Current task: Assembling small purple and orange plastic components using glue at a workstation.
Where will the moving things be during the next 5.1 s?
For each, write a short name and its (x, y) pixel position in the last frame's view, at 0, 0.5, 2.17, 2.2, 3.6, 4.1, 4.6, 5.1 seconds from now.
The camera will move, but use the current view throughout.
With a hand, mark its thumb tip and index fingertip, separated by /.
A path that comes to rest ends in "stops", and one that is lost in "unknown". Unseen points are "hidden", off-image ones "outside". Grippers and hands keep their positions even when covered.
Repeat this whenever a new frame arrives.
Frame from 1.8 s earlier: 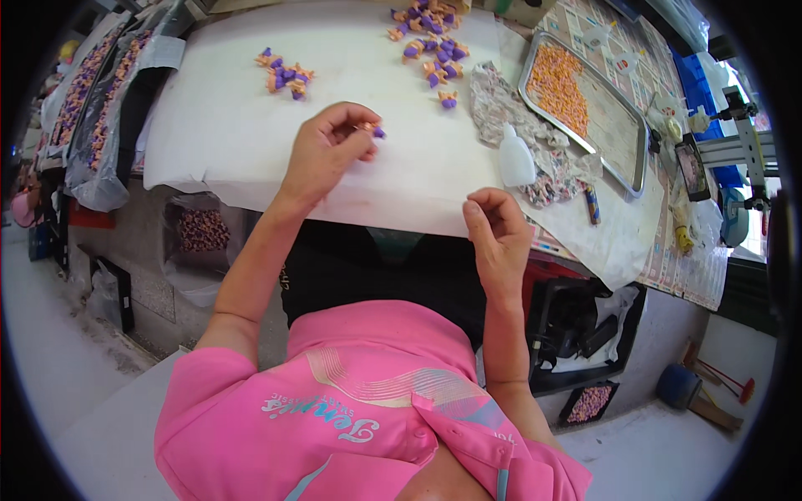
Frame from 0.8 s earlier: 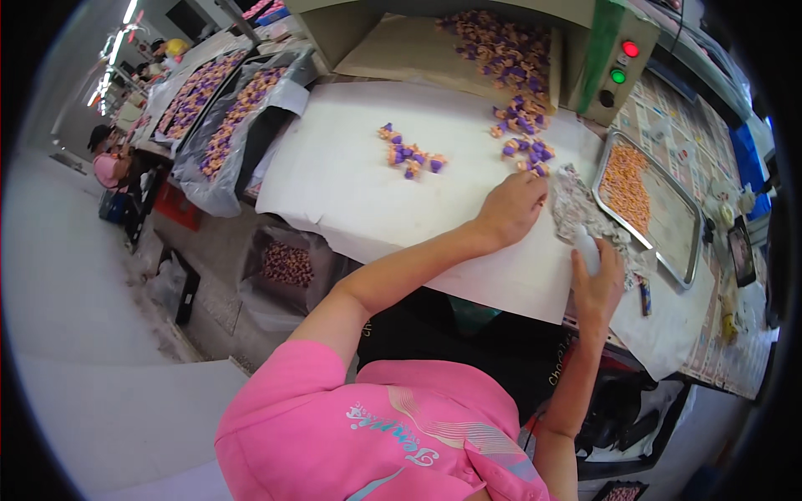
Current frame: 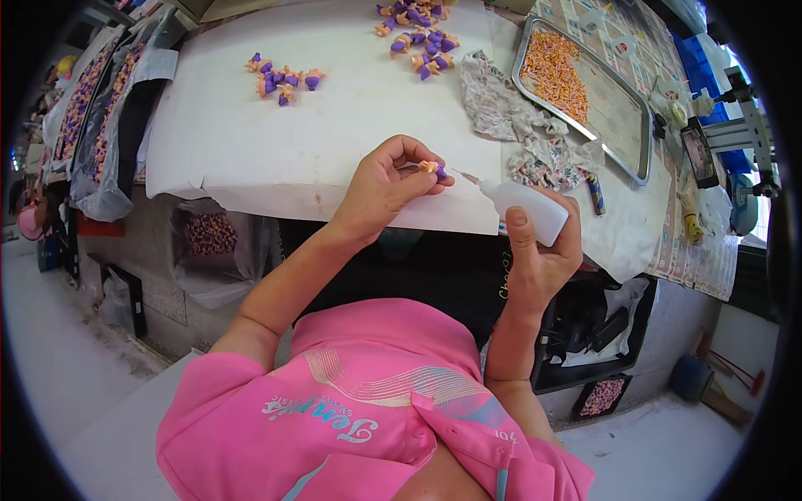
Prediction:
white plastic glue bottle: (528, 210) (507, 205) (517, 153) (518, 150) (513, 145) stops
purple and orange toy figure: (434, 169) (426, 171) (444, 176) (447, 175) (474, 182) (441, 178) (433, 178) (437, 186)
tiny orange plastic part: hidden hidden hidden hidden (578, 106) (458, 186) (436, 185) (438, 192)
left hand: (436, 172)/(436, 160) (425, 170)/(425, 163) (449, 178)/(449, 166) (452, 179)/(452, 166) (487, 185)/(485, 173) (441, 181)/(441, 168) (435, 183)/(434, 172) unknown
right hand: (507, 208)/(533, 193) (480, 201)/(503, 188) (524, 153)/(543, 151) (522, 149)/(543, 146) (584, 120)/(587, 106) (462, 192)/(465, 183) (441, 190)/(445, 180) (444, 198)/(448, 190)

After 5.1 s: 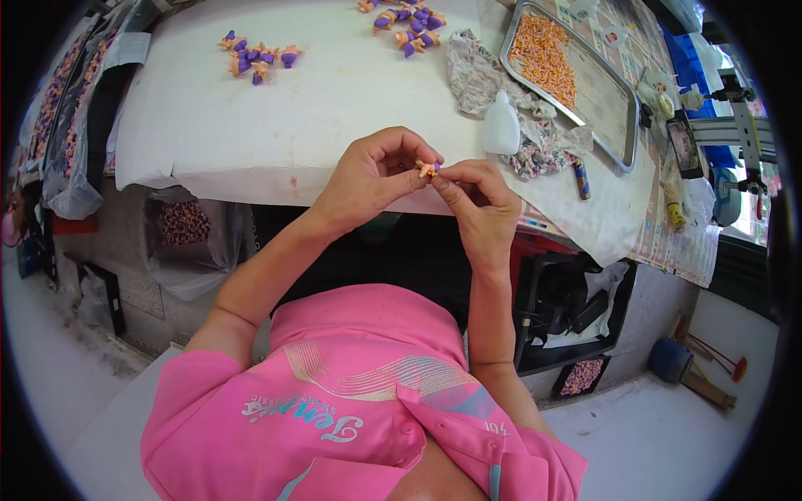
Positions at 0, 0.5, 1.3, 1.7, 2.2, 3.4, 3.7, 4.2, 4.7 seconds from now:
purple and orange toy figure: (429, 169) (430, 176) (428, 182) (428, 185) (430, 186) (440, 184) (440, 188) (441, 201) (443, 206)
tiny orange plastic part: (431, 175) (433, 182) (427, 186) (425, 189) (428, 191) hidden hidden hidden (446, 197)
right hand: (437, 182)/(442, 173) (439, 190)/(443, 183) (432, 190)/(436, 184) (431, 190)/(434, 186) (436, 192)/(440, 186) (453, 190)/(454, 180) (455, 191)/(454, 180) (456, 194)/(451, 191) (456, 193)/(450, 192)

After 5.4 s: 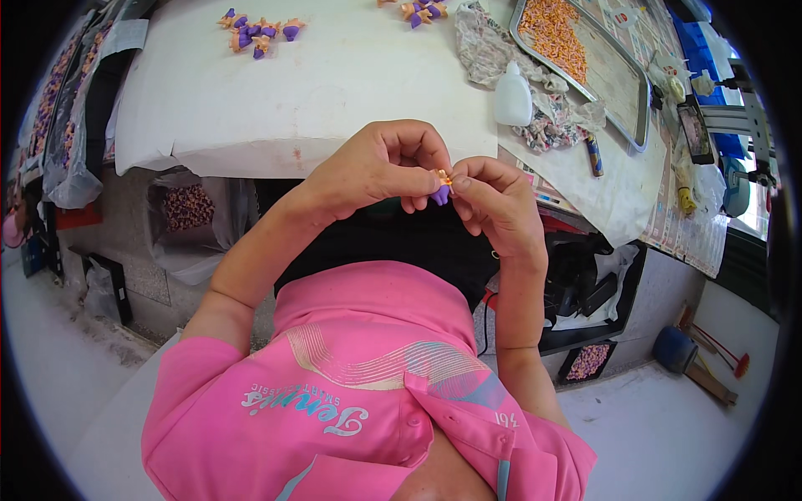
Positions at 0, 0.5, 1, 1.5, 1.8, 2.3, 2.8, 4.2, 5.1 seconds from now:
white plastic glue bottle: (513, 96) (513, 96) (513, 96) (513, 96) (513, 96) (513, 96) (513, 96) (513, 96) (475, 91)
purple and orange toy figure: (441, 189) (432, 215) (436, 273) (451, 342) (445, 347) (458, 330) (398, 212) (326, 25) (327, 38)
tiny orange plastic part: (447, 182) (432, 223) hidden hidden hidden hidden hidden hidden hidden
left hand: (441, 184)/(442, 175) (425, 230)/(427, 221) (426, 345)/(434, 332) (454, 434)/(462, 423) (448, 441)/(455, 433) (471, 421)/(483, 406) (438, 335)/(444, 305) (365, 1)/outside (418, 19)/outside
right hand: (456, 179)/(451, 178) (440, 220)/(438, 223) (444, 344)/(442, 323) (471, 427)/(466, 413) (469, 437)/(463, 425) (493, 416)/(485, 406) (618, 487)/(653, 473) unknown

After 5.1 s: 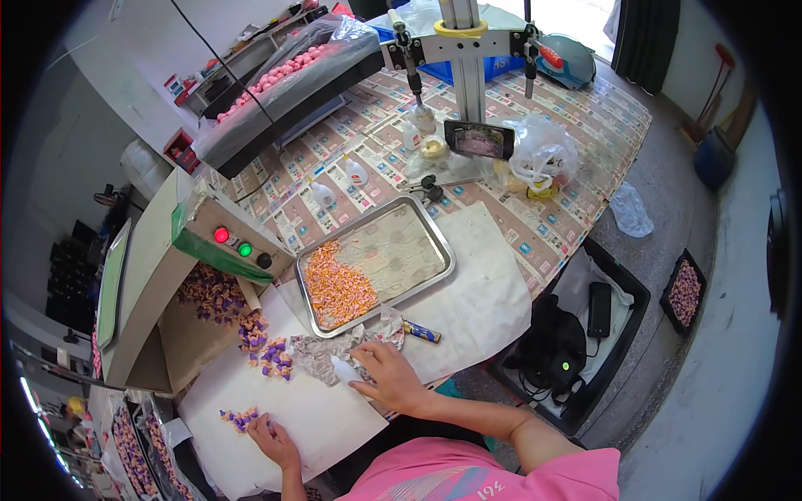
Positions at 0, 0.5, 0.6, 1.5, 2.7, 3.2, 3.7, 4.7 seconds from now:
white plastic glue bottle: (346, 372) (353, 369) (351, 370) (354, 379) (326, 405) (320, 407) (315, 411) (322, 390)
purple and orange toy figure: (268, 426) (250, 413) (249, 415) stops
purple and orange toy figure: hidden hidden hidden (229, 385) (273, 416) stops
left hand: (273, 427)/(263, 415) (261, 429)/(242, 417) (260, 433)/(238, 420) (234, 393)/(228, 384) (275, 419)/(270, 410) (277, 419)/(271, 410) unknown
right hand: (356, 382)/(355, 353) (334, 397)/(331, 379) (322, 403)/(321, 383) (299, 417)/(302, 397) (269, 428)/(272, 411) (269, 428)/(272, 411) (272, 429)/(273, 413) (301, 402)/(309, 395)

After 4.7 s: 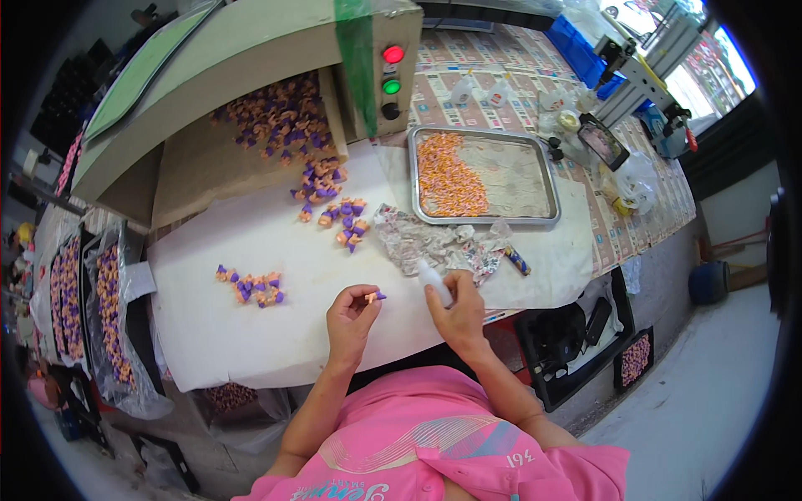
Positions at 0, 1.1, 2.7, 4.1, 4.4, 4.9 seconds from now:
purple and orange toy figure: (375, 297) (373, 299) (371, 302) (367, 307) (311, 297) (280, 282)
tiny orange plastic part: hidden (431, 198) (371, 305) (372, 309) hidden hidden
left hand: (379, 304)/(375, 290) (378, 305)/(374, 290) (372, 311)/(371, 295) (369, 313)/(365, 303) (317, 298)/(314, 291) (331, 254)/(333, 239)
right hand: (430, 288)/(447, 283) (436, 205)/(437, 202) (378, 305)/(380, 299) (379, 310)/(377, 304) (414, 289)/(413, 281) (422, 289)/(436, 268)

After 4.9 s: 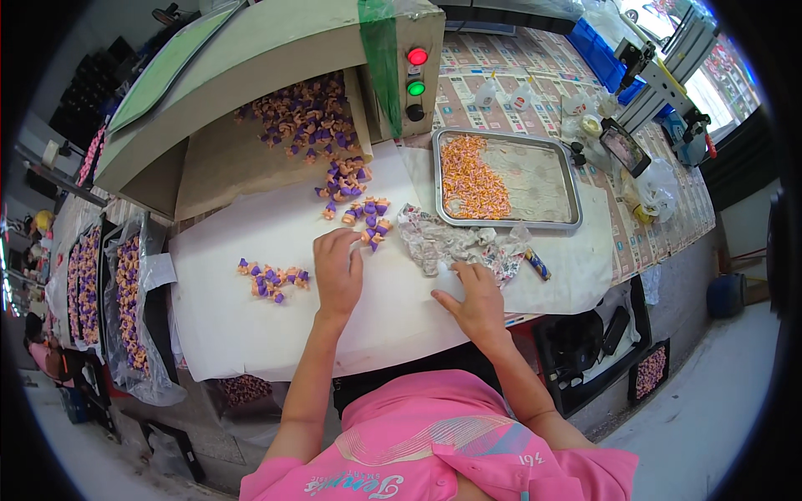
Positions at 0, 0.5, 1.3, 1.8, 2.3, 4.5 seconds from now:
white plastic glue bottle: (449, 283) (454, 290) (454, 305) (454, 306) (453, 306) (441, 274)
purple and orange toy figure: (372, 239) (375, 260) (402, 295) (403, 297) (405, 298) (398, 295)
left hand: (354, 251)/(357, 237) (373, 268)/(381, 258) (402, 301)/(403, 287) stops
right hand: (443, 289)/(458, 269) (444, 297)/(454, 269) (438, 314)/(452, 292) unknown

